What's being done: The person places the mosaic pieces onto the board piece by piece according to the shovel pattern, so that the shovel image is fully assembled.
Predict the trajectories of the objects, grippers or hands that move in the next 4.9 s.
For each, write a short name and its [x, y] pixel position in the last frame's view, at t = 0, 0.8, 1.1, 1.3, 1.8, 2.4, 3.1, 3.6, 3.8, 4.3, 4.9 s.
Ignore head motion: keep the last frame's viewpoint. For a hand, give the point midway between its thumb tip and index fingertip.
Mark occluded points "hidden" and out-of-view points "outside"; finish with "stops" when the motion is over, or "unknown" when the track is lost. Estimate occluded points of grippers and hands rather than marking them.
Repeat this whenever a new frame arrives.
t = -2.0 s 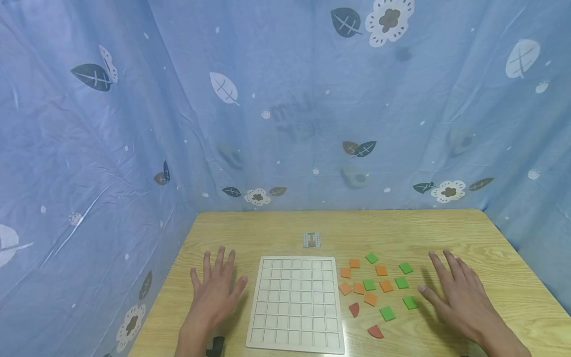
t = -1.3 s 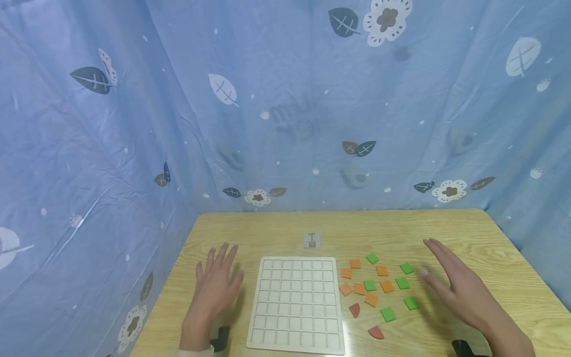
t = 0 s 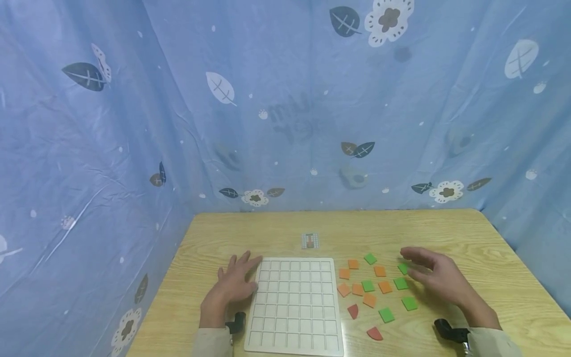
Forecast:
green square mosaic tile: [404, 268] [404, 269] [404, 268] [403, 268] [400, 261] [376, 252] [345, 241] [328, 238] [320, 239] [301, 247] [288, 257]
right hand: [406, 262] [407, 268] [407, 266] [408, 266] [406, 259] [383, 251] [351, 240] [332, 237] [324, 238] [304, 245] [290, 256]

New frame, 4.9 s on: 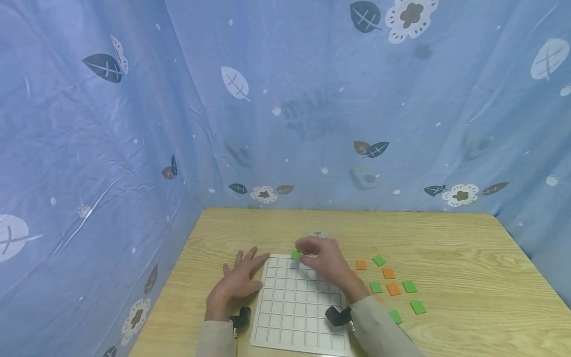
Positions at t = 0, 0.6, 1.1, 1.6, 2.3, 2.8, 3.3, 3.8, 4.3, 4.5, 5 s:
right hand: [298, 254] [294, 259] [292, 260] [292, 260] [320, 263] [354, 277] [388, 286] [411, 298] [418, 303] [419, 305] [422, 307]

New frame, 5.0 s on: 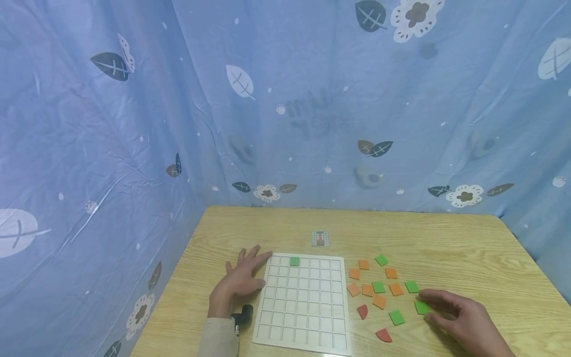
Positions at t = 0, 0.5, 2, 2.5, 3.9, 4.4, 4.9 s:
green square mosaic tile: [422, 307] [422, 308] [419, 293] [401, 275] [342, 243] [328, 245] [315, 252]
right hand: [424, 308] [425, 308] [424, 293] [406, 275] [347, 243] [332, 245] [318, 252]

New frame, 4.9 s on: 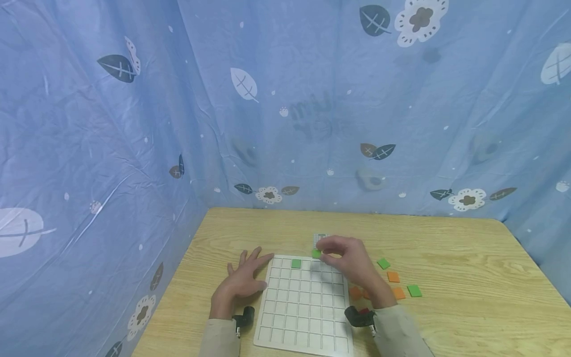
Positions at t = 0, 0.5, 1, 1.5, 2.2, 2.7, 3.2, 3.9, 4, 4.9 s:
green square mosaic tile: [317, 254] [308, 260] [306, 264] stops
right hand: [320, 255] [311, 259] [308, 263] [307, 265] [315, 262] [340, 267] [378, 275] [415, 291] stops

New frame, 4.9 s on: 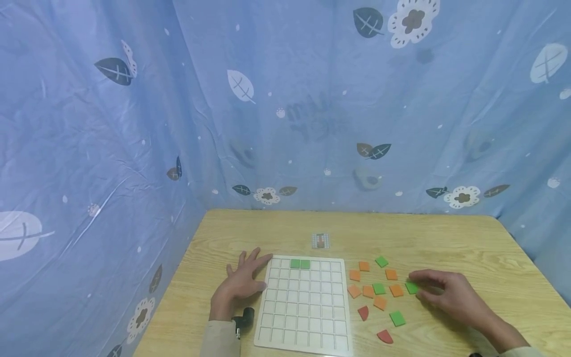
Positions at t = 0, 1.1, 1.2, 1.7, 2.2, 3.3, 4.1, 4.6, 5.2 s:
green square mosaic tile: [412, 287] [410, 277] [407, 276] [389, 266] [374, 258] [340, 247] [323, 254] [319, 259] [316, 263]
right hand: [414, 289] [416, 279] [413, 276] [394, 267] [380, 259] [345, 248] [326, 256] [322, 260] [319, 262]

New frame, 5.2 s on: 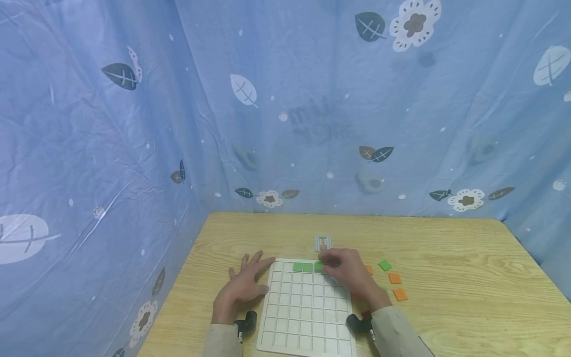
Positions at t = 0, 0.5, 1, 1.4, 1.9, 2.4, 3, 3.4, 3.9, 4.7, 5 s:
right hand: [322, 265] [320, 267] [320, 267] [320, 266] [332, 265] [366, 272] [400, 289] [406, 294] [404, 297] stops

